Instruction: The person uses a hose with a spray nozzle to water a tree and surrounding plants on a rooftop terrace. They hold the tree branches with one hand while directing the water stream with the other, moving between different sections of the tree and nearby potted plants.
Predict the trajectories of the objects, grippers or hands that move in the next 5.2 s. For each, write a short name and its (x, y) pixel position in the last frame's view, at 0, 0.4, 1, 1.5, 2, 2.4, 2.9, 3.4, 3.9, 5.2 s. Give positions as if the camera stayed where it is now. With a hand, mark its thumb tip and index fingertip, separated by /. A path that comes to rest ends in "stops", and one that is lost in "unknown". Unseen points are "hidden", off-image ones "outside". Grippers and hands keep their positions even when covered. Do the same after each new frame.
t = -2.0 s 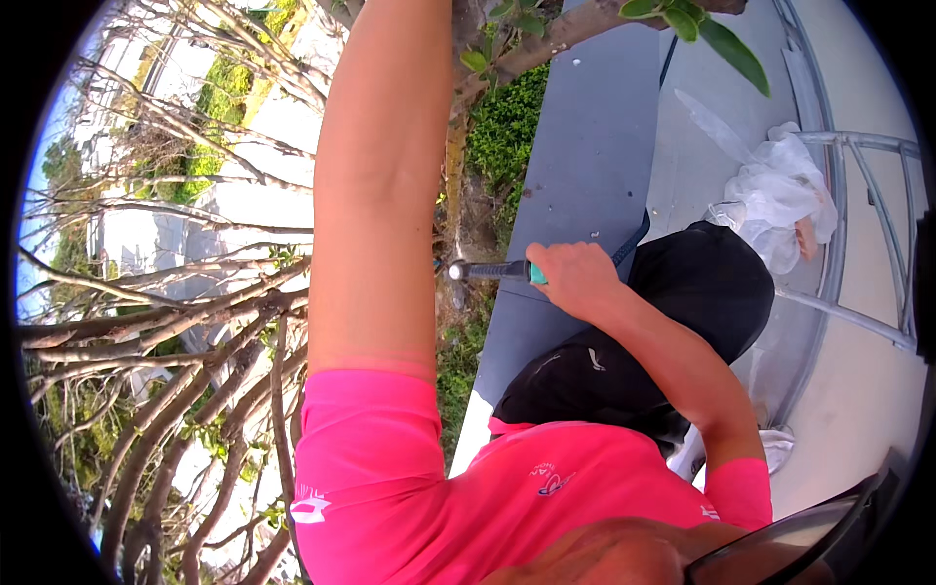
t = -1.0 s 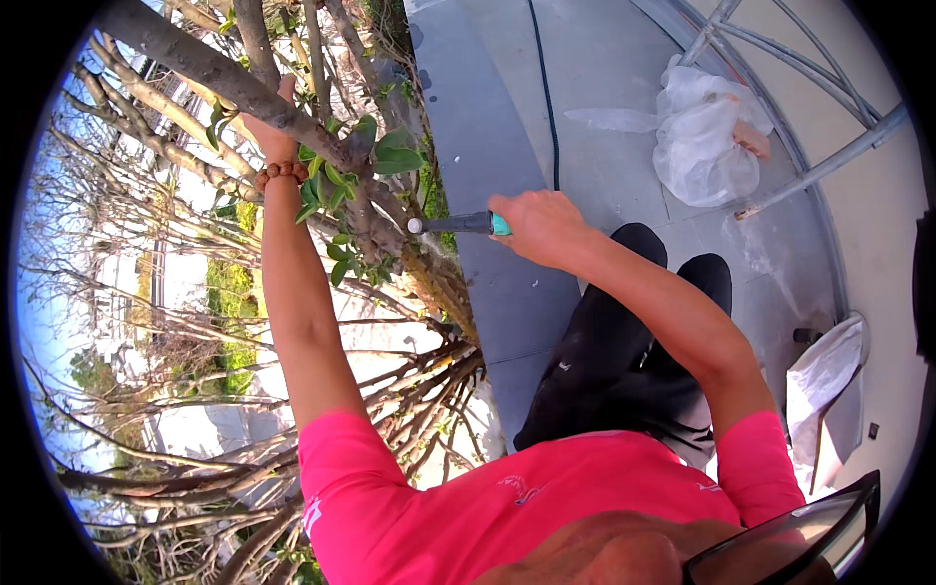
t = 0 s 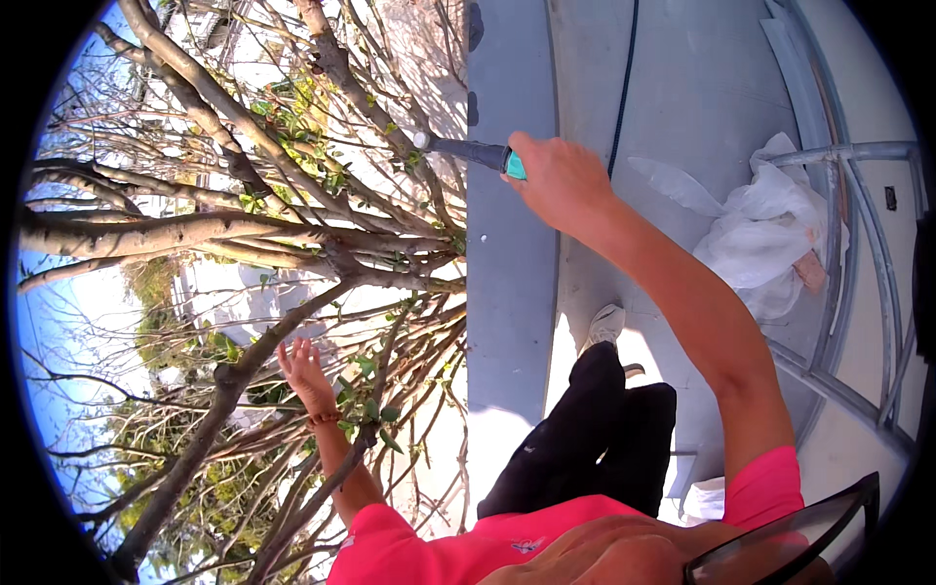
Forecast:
black and teal spray nozzle with hose: (500, 158) (488, 34) outside hidden hidden hidden hidden hidden hidden hidden
left hand: (301, 353)/(285, 343) (486, 438)/(492, 452) (558, 290)/(564, 343) (572, 29)/(586, 61) outside outside outside outside unknown
right hand: (512, 175)/(528, 160) (509, 46)/(527, 31) outside unknown

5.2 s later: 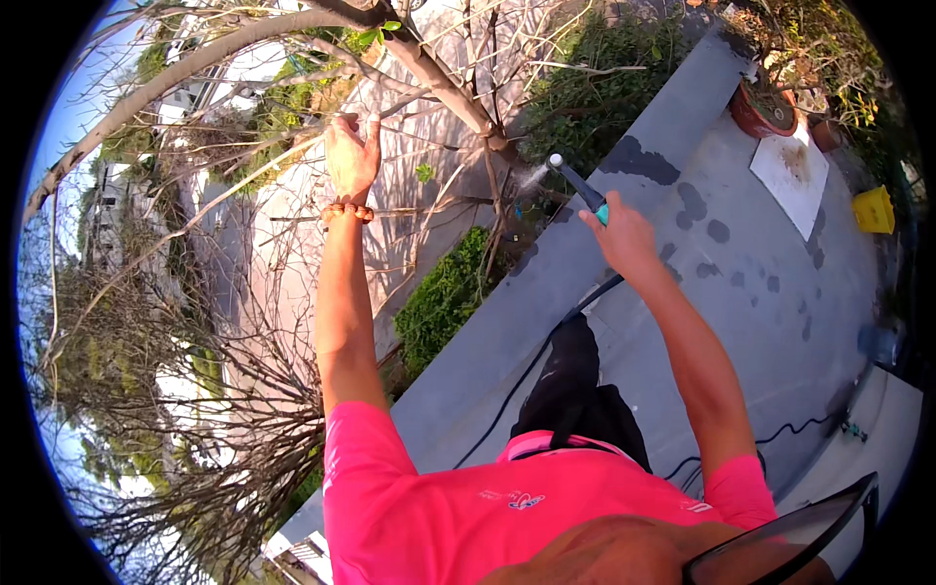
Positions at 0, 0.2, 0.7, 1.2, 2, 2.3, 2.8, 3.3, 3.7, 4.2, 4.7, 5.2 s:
black and teal spray nozzle with hose: (594, 200) (590, 191) (594, 178) (597, 179) (587, 181) (589, 190) (567, 211) (566, 207) (563, 202) stops
left hand: (377, 120)/(355, 120) (377, 104)/(349, 102) (387, 117)/(372, 122) (387, 116)/(370, 126) (361, 108)/(342, 112) (372, 104)/(353, 109) (391, 95)/(374, 100) (392, 91)/(377, 103) (387, 87)/(375, 101) (384, 90)/(370, 99) (402, 28)/(356, 28) (358, 6)/(340, 6)
right hand: (586, 214)/(611, 210) (581, 200)/(605, 199) (582, 189)/(604, 191) (591, 188)/(610, 187) (586, 193)/(599, 181) (585, 202)/(601, 191) (563, 220)/(579, 205) (561, 215)/(576, 199) (556, 212)/(572, 199) (556, 211)/(570, 198) (556, 214)/(569, 196) (557, 210)/(569, 190)

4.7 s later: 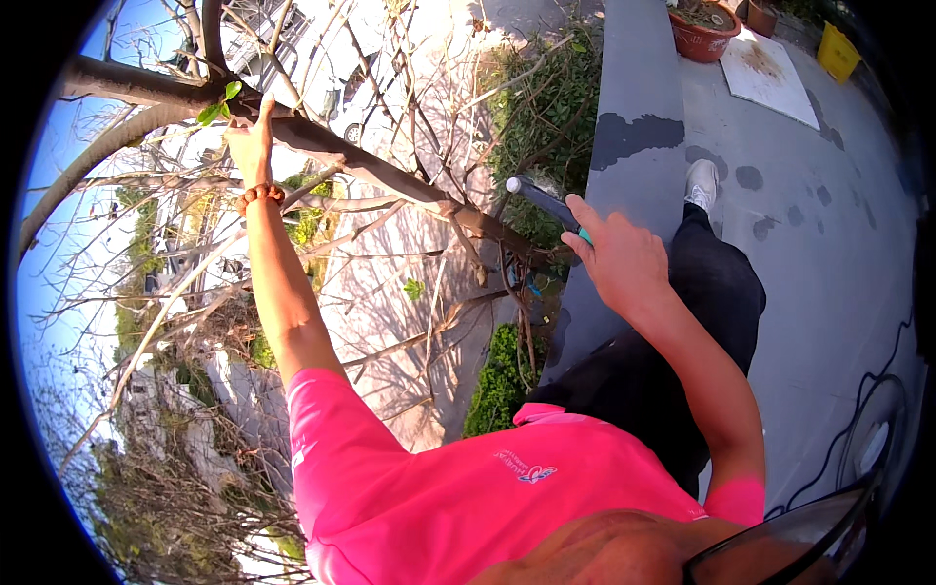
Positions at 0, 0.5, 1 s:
black and teal spray nozzle with hose: (567, 218) (573, 209) (559, 197)
left hand: (270, 101)/(230, 129) (226, 105)/(213, 115) (205, 40)/(170, 44)
right hand: (571, 238)/(576, 201) (570, 230)/(572, 191) (559, 215)/(563, 179)

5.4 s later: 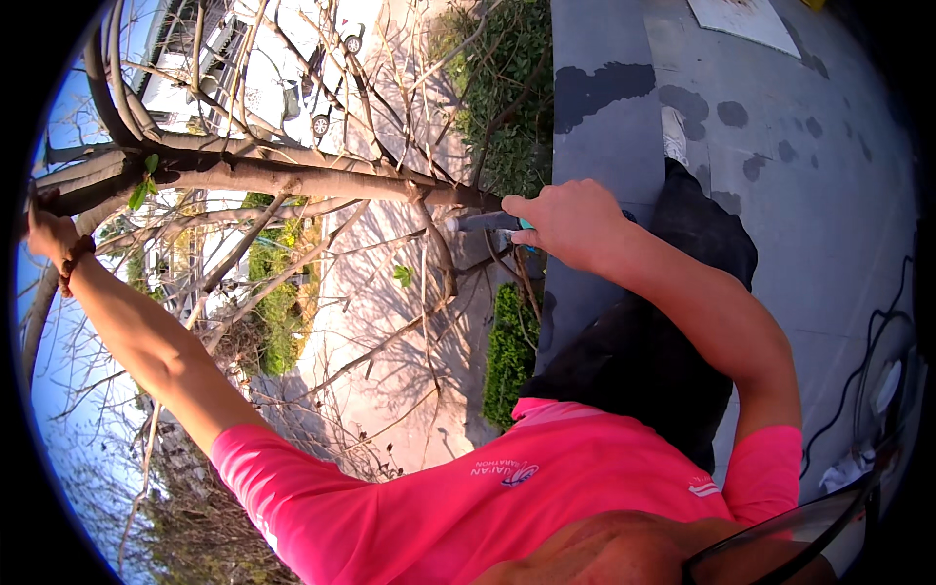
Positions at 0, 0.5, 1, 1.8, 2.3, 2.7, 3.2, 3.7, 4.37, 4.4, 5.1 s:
black and teal spray nozzle with hose: (506, 221) (502, 199) (504, 189) (499, 203) (501, 236) (504, 240) (500, 224) (491, 198) (493, 239) (491, 230) (497, 259)
right hand: (520, 230)/(516, 198) (518, 220)/(517, 187) (518, 218)/(517, 184) (514, 227)/(514, 195) (514, 248)/(511, 216) (516, 250)/(512, 217) (514, 248)/(511, 214) (503, 229)/(510, 195) (512, 260)/(512, 229) (509, 253)/(510, 221) (510, 272)/(509, 242)

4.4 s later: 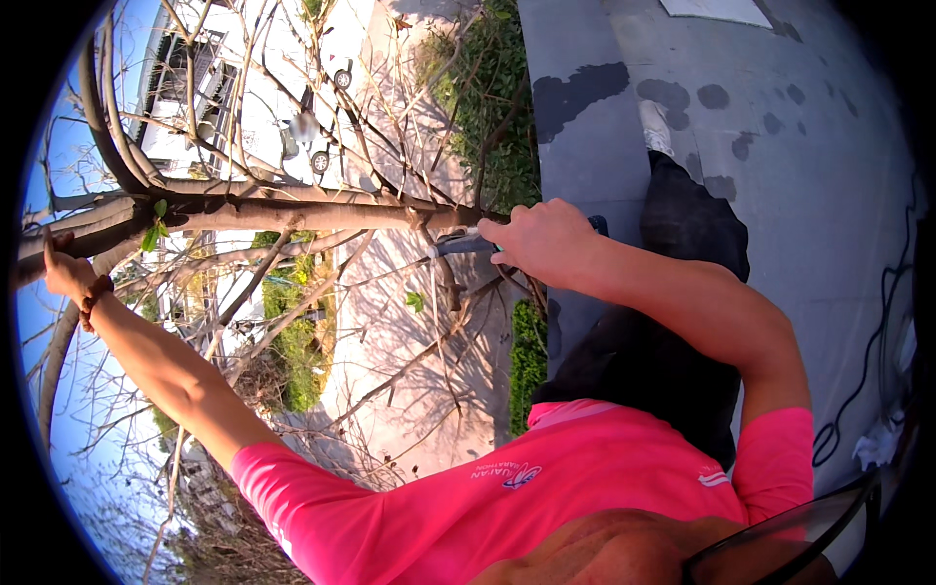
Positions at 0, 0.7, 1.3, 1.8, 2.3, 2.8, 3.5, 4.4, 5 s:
black and teal spray nozzle with hose: (484, 243) (493, 271) (476, 222) (476, 235) (487, 262) (485, 269) (489, 275) (479, 261) (476, 247)
right hand: (503, 263)/(501, 233) (507, 281)/(504, 253) (493, 253)/(498, 223) (497, 257)/(501, 231) (504, 277)/(503, 251) (502, 281)/(505, 258) (504, 285)/(503, 261) (499, 278)/(497, 253) (495, 265)/(496, 243)

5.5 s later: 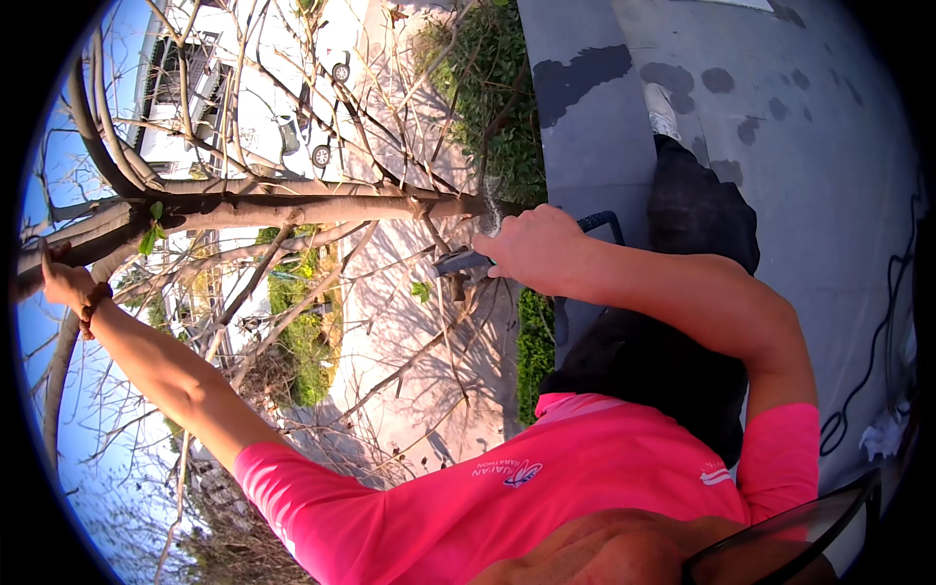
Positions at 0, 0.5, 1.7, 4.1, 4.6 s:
black and teal spray nozzle with hose: (483, 257) (475, 252) (489, 267) (482, 214) (480, 194)
right hand: (504, 275)/(501, 250) (498, 266)/(496, 242) (503, 278)/(494, 249) (498, 230)/(490, 201) (497, 214)/(493, 183)

